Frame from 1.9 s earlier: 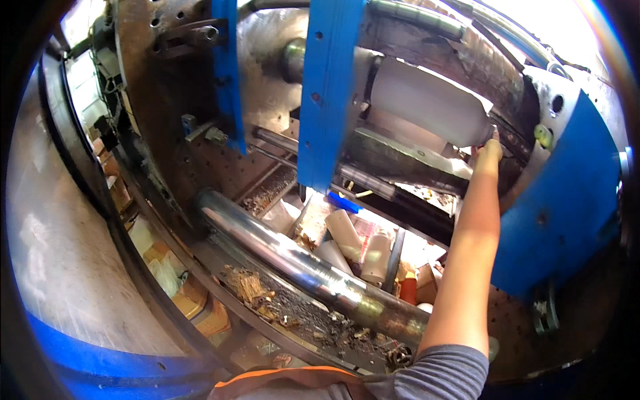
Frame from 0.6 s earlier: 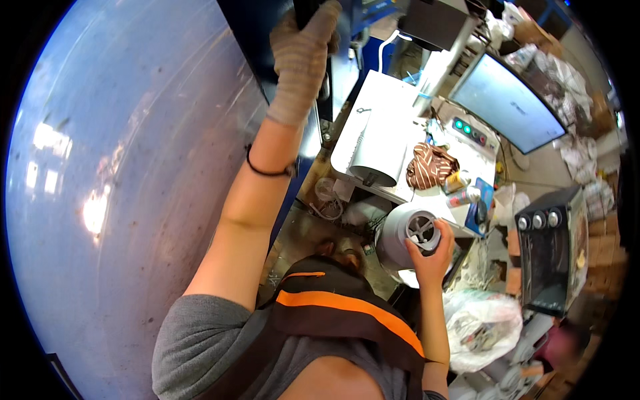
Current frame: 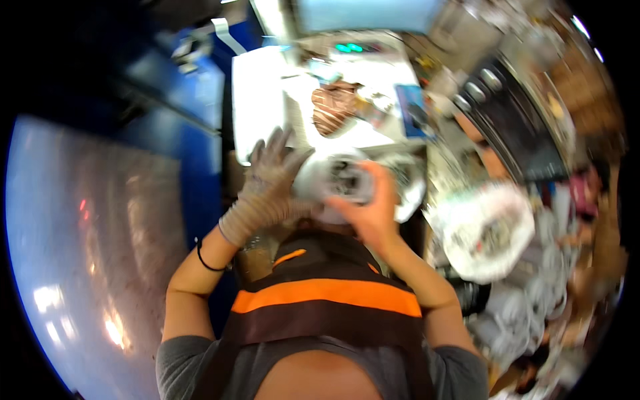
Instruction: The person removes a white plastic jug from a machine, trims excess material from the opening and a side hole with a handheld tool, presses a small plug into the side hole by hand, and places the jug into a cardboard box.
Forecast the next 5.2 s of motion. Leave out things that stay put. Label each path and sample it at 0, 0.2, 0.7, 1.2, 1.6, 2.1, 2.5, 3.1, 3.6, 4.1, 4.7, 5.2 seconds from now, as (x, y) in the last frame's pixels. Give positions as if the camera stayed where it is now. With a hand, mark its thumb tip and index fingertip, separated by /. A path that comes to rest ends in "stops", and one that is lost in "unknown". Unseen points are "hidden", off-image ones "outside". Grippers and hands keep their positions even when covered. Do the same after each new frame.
light grey plastic jug: (335, 184) (364, 215) (395, 232) (412, 234) (396, 217) (421, 186) (437, 181) (458, 188) (487, 175) (508, 230) (494, 223) (488, 212)
red-handled cutting pliers: hidden hidden (476, 258) (441, 240) (430, 262) (422, 270) (417, 247) (429, 216) (478, 241) hidden hidden hidden
cross-shaped plastic sprue: (345, 180) (366, 214) (425, 234) (446, 247) (440, 261) (442, 245) (442, 227) (451, 212) hidden hidden hidden hidden
left hand: (306, 189)/(295, 133) (359, 231)/(375, 190) (414, 249)/(425, 227) (434, 254)/(443, 241) (424, 263)/(438, 247) (433, 244)/(453, 224) (431, 230)/(451, 209) (451, 218)/(469, 200) (482, 186)/(480, 174) (495, 245)/(514, 235) (491, 245)/(492, 240) (495, 237)/(496, 232)
right hand: (333, 200)/(362, 165) (403, 227)/(401, 207) (482, 253)/(480, 258) (468, 248)/(471, 242) (450, 271)/(454, 271) (442, 260)/(436, 273) (440, 237)/(437, 251) (456, 223)/(456, 228) (485, 240)/(490, 240) (521, 234)/(525, 232) (509, 231)/(514, 235) (506, 226)/(516, 212)

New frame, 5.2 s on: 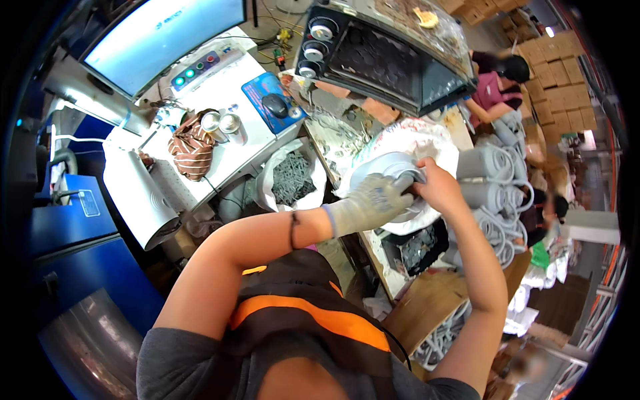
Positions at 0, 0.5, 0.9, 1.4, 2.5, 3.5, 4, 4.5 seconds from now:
light grey plastic jug: (385, 180) (304, 156) (260, 172) (286, 189) (277, 192) (278, 175) (270, 186) (274, 183)
small dark grey round plug: hidden hidden (354, 135) (341, 226) (334, 238) (343, 208) (335, 212) hidden
left hand: (402, 207)/(401, 200) (263, 134)/(254, 128) (207, 115)/(202, 97) (231, 102)/(238, 110) (195, 118)/(210, 115) (174, 125)/(192, 115) (157, 144)/(175, 128) (182, 162)/(190, 160)
right hand: (416, 181)/(422, 162) (362, 64)/(372, 63) (359, 133)/(355, 131) (344, 221)/(345, 217) (344, 241)/(328, 196) (349, 210)/(334, 204) (338, 214)/(333, 216) (346, 171)/(331, 153)

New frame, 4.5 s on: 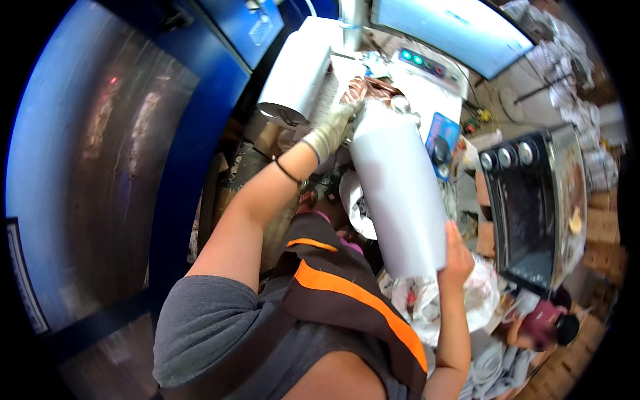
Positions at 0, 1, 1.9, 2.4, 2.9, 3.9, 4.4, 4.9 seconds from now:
light grey plastic jug: (398, 192) (217, 191) (229, 192) (272, 190) (369, 283) (434, 395) (441, 377) (443, 374)
curved grey plastic handle: hidden hidden hidden hidden hidden hidden (426, 375) (500, 361)
left hand: (362, 103)/(365, 109) (210, 202)/(214, 203) (223, 201)/(227, 204) (261, 204)/(271, 212) (424, 192)/(428, 185) (422, 396)/(453, 397) (438, 376)/(474, 367) (432, 373)/(472, 358)
right hand: (442, 243)/(451, 222) (319, 114)/(326, 97) (321, 118)/(329, 100) (300, 230)/(302, 202) (352, 334)/(370, 329) outside (420, 379)/(433, 384) (474, 383)/(473, 373)

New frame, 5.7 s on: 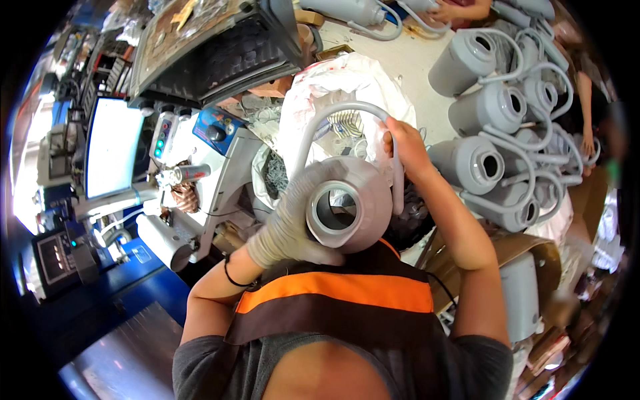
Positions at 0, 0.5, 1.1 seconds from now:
light grey plastic jug: (345, 205) (362, 183) (365, 200)
curved grey plastic handle: (355, 105) (320, 102) (319, 96)
left hand: (333, 227)/(319, 162) (333, 150)/(349, 142) (341, 155)/(350, 141)
right hand: (390, 120)/(387, 119) (384, 183)/(416, 156) (386, 207)/(414, 161)

